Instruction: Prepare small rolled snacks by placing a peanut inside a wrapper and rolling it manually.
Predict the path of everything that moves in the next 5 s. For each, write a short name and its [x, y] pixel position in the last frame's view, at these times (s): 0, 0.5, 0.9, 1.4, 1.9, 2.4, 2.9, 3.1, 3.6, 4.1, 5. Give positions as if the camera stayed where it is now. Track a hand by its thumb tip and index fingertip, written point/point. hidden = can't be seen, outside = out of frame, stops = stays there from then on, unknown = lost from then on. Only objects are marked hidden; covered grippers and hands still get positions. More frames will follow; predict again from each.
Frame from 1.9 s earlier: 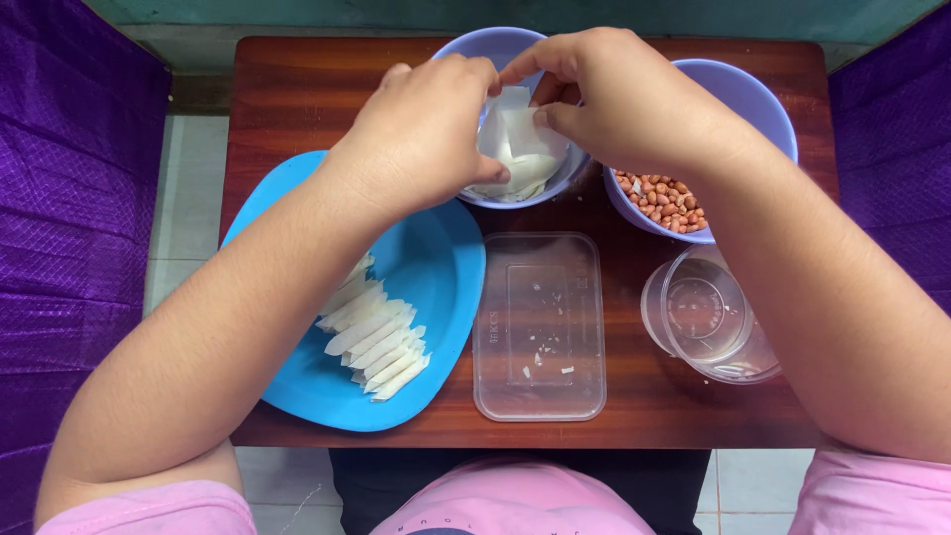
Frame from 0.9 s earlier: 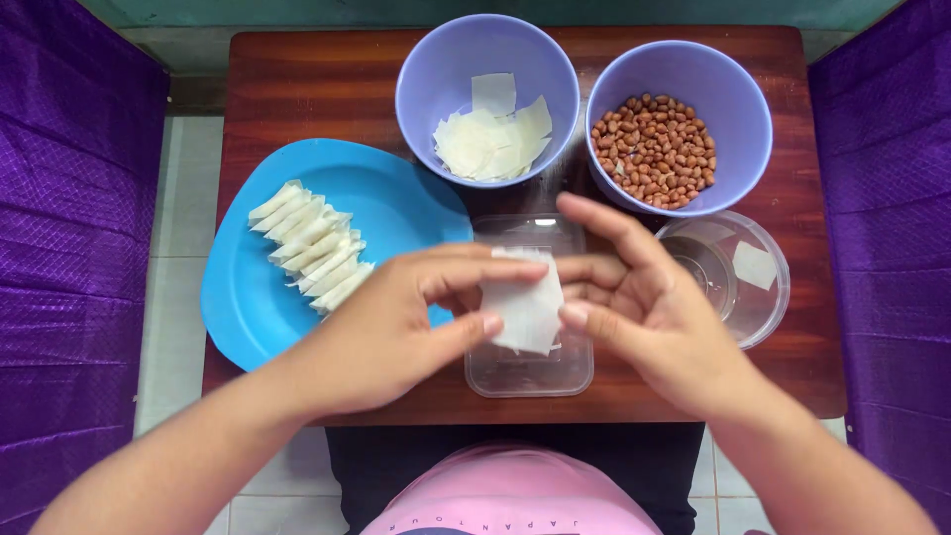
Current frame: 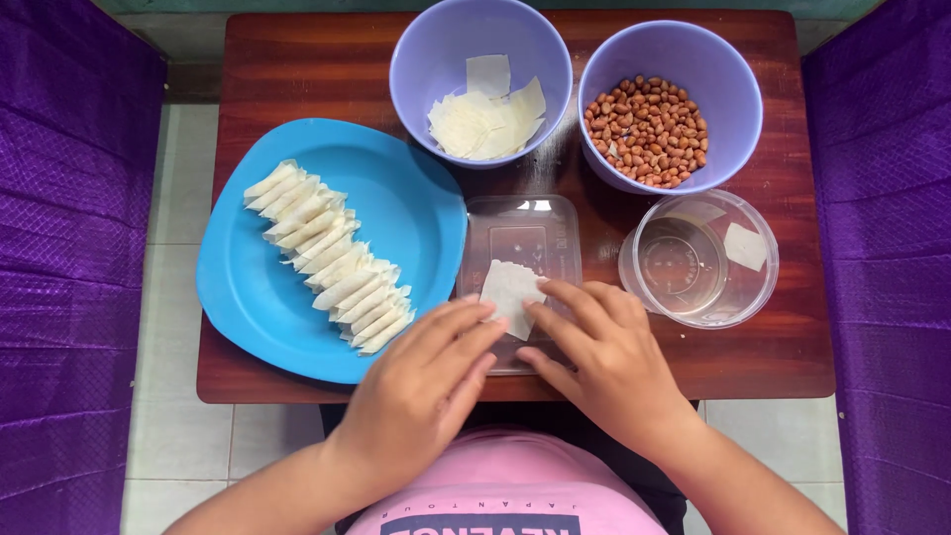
small square white pastry wrapper: [513, 297] [527, 353] [528, 355] [525, 293] [510, 288] [512, 290] [526, 283] stops
left hand: [488, 358]/[504, 321] [506, 359]/[508, 294] [508, 361]/[499, 271] [504, 381]/[510, 327] [504, 361]/[511, 317] [510, 363]/[514, 323] [527, 359]/[522, 311] [524, 353]/[524, 309] [585, 288]/[591, 253] [611, 145]/[620, 134] [578, 102]/[594, 124]
right hand: [524, 350]/[531, 306] [557, 341]/[547, 337] [547, 359]/[545, 299] [538, 311]/[542, 284] [522, 314]/[508, 285] [524, 334]/[515, 311] [535, 329]/[531, 303] [538, 338]/[532, 309] [704, 258]/[692, 225] [653, 198]/[653, 128] [737, 107]/[705, 95]

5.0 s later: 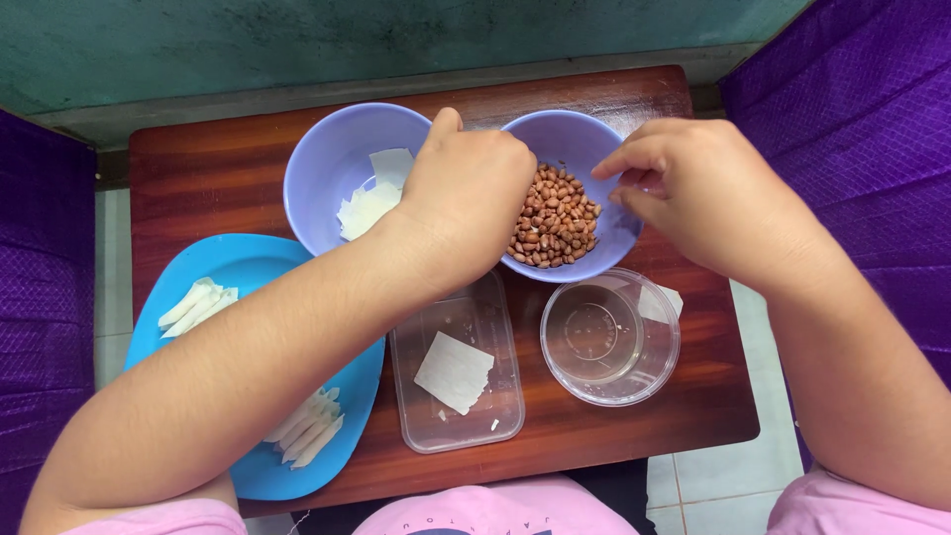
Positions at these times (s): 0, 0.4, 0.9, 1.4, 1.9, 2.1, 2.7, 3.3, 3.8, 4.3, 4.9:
left hand: [482, 187]/[501, 206] [521, 190]/[525, 212] [520, 180]/[528, 187] [506, 196]/[513, 203] [520, 212]/[518, 194] [530, 299]/[543, 289] [457, 456]/[462, 438] [445, 407]/[455, 395] [444, 405]/[444, 364] [454, 409]/[443, 363] [446, 403]/[444, 367]
right hand: [625, 189]/[595, 178] [582, 209]/[557, 199] [559, 215]/[556, 200] [561, 217]/[555, 206] [566, 205]/[551, 191] [546, 303]/[542, 256] [473, 464]/[454, 443] [458, 410]/[449, 409] [459, 404]/[448, 389] [453, 392]/[451, 386] [461, 398]/[452, 391]

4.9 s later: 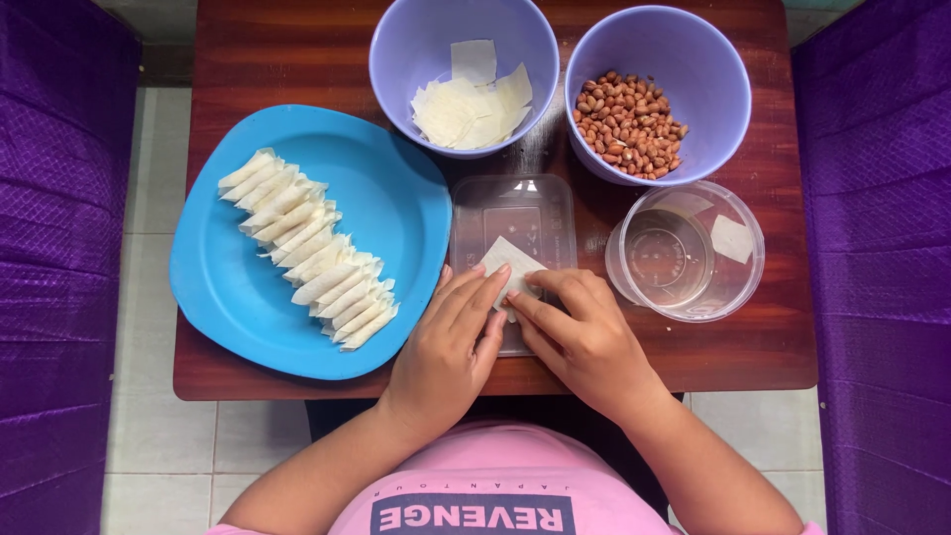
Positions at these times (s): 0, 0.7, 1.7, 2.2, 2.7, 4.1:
left hand: [504, 313]/[510, 271] [502, 312]/[512, 270] [507, 321]/[522, 275] [506, 320]/[505, 262] [507, 317]/[496, 253] [499, 317]/[509, 279]

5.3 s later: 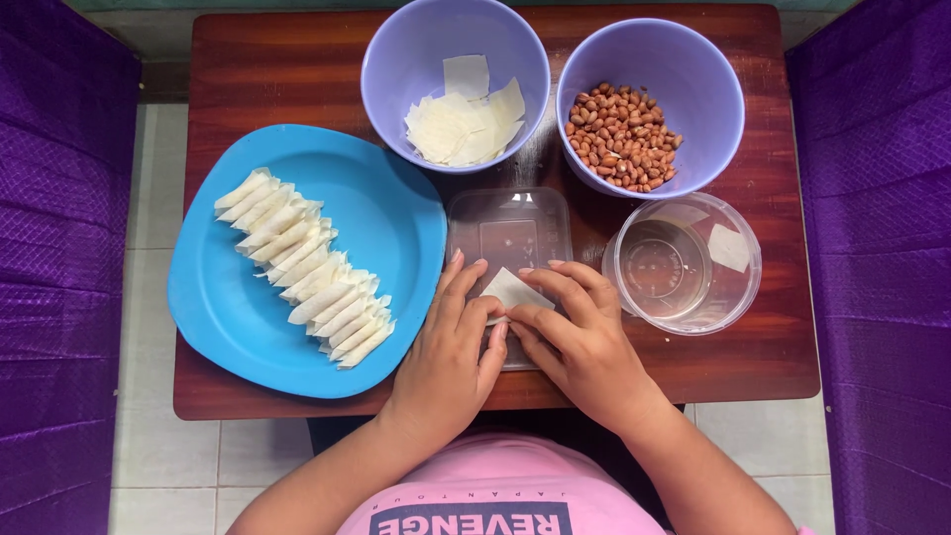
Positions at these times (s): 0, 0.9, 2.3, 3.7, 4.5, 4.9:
right hand: [517, 323]/[513, 312] [514, 322]/[509, 306] [516, 321]/[511, 305] [516, 321]/[514, 310] [632, 320]/[665, 317] [636, 317]/[671, 329]

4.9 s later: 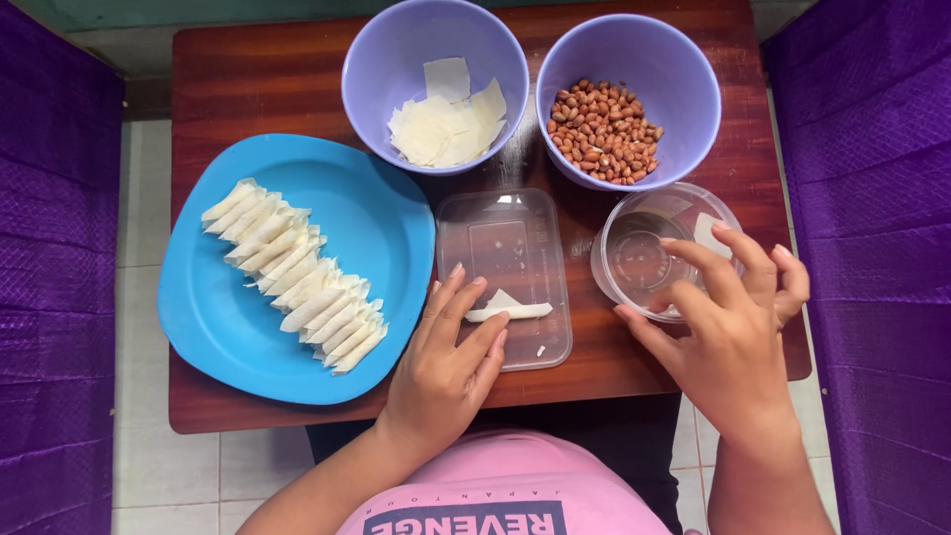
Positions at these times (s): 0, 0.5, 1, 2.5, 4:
right hand: [626, 306]/[660, 316] [537, 331]/[514, 307] [532, 326]/[504, 303] [511, 320]/[513, 311] [519, 321]/[513, 309]

